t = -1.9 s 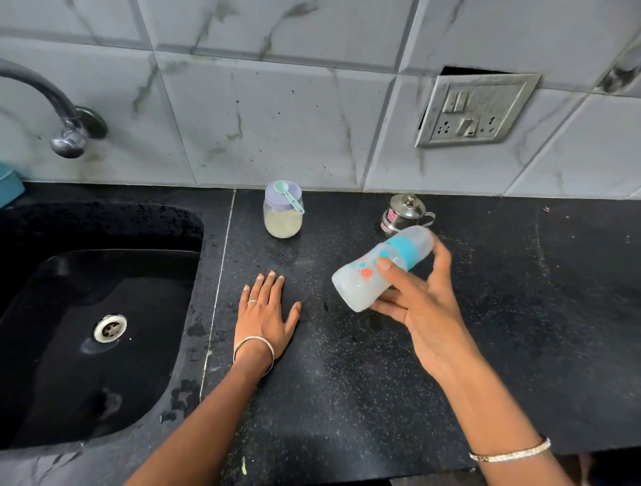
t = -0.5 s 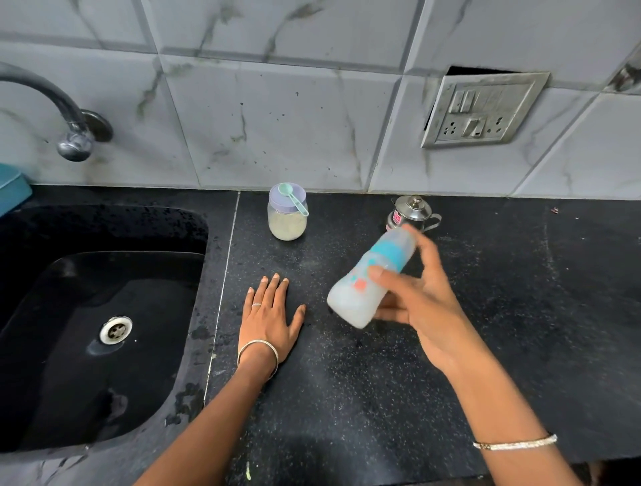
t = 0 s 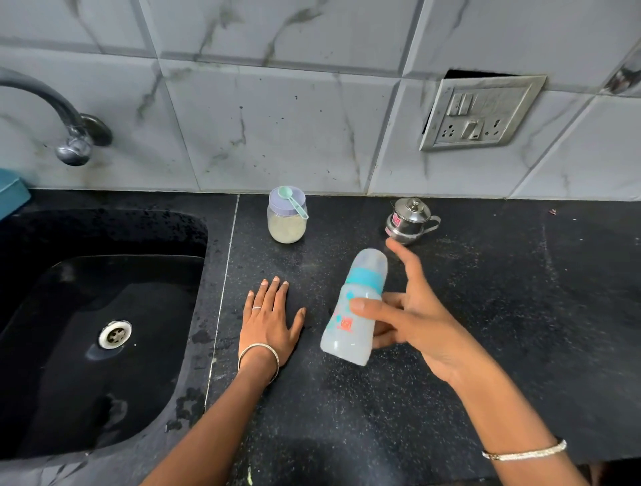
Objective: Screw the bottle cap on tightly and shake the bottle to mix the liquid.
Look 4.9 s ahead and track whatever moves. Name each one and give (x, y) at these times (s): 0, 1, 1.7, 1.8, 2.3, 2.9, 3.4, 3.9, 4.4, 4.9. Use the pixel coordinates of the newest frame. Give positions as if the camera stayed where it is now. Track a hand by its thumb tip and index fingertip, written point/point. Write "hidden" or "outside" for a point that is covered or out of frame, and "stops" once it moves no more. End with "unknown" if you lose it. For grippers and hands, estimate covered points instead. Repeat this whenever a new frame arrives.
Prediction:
baby bottle with blue collar: (356, 308) (387, 269) (358, 296) (371, 285) (359, 300) (371, 288) (400, 257) (368, 296) (373, 280) (383, 269)
right hand: (352, 303)/(382, 238) (383, 262)/(407, 229) (357, 290)/(378, 242) (369, 278)/(394, 237) (360, 294)/(378, 237) (371, 287)/(393, 230) (398, 258)/(423, 219) (368, 293)/(383, 236) (372, 282)/(391, 230) (383, 266)/(401, 223)

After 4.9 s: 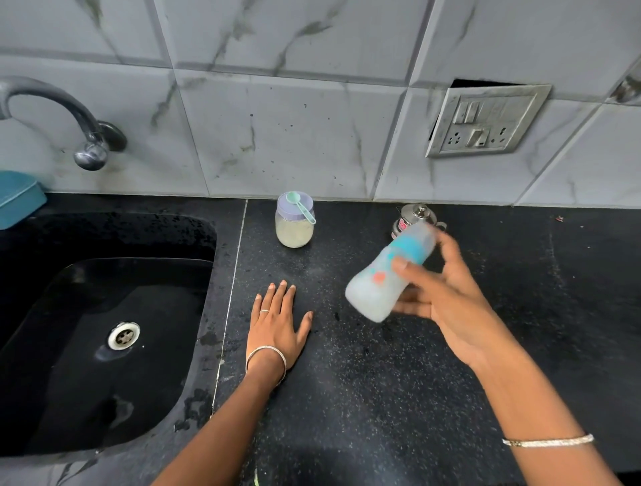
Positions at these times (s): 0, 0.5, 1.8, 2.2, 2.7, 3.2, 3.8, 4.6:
baby bottle with blue collar: (391, 273) (374, 305) (398, 266) (404, 260) (411, 281) (396, 302) (367, 304) (363, 275)
left hand: (308, 310)/(290, 286) (308, 310)/(290, 284) (308, 311)/(291, 286) (308, 310)/(290, 285) (309, 310)/(291, 286) (343, 260)/(355, 263) (359, 252)/(360, 251) (328, 232)/(348, 235)
right hand: (392, 269)/(409, 227) (378, 304)/(384, 241) (402, 270)/(419, 213) (402, 270)/(429, 216) (420, 277)/(422, 261) (412, 292)/(373, 290) (398, 303)/(342, 324) (350, 337)/(372, 281)

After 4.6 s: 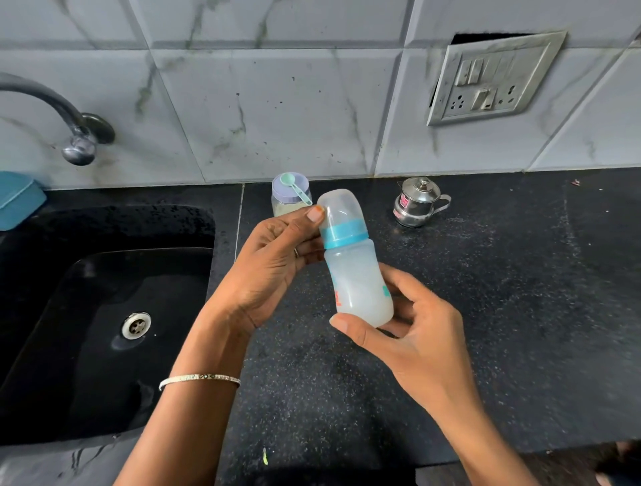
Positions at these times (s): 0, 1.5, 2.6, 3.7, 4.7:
baby bottle with blue collar: (354, 260) (353, 265) (409, 249) (353, 255) (385, 213)
left hand: (314, 216)/(338, 218) (315, 217)/(326, 208) (319, 224)/(326, 218) (320, 220)/(332, 212) (303, 253)/(303, 249)
right hand: (339, 325)/(363, 265) (378, 285)/(325, 285) (390, 269)/(386, 248) (336, 304)/(352, 262) (360, 222)/(379, 215)

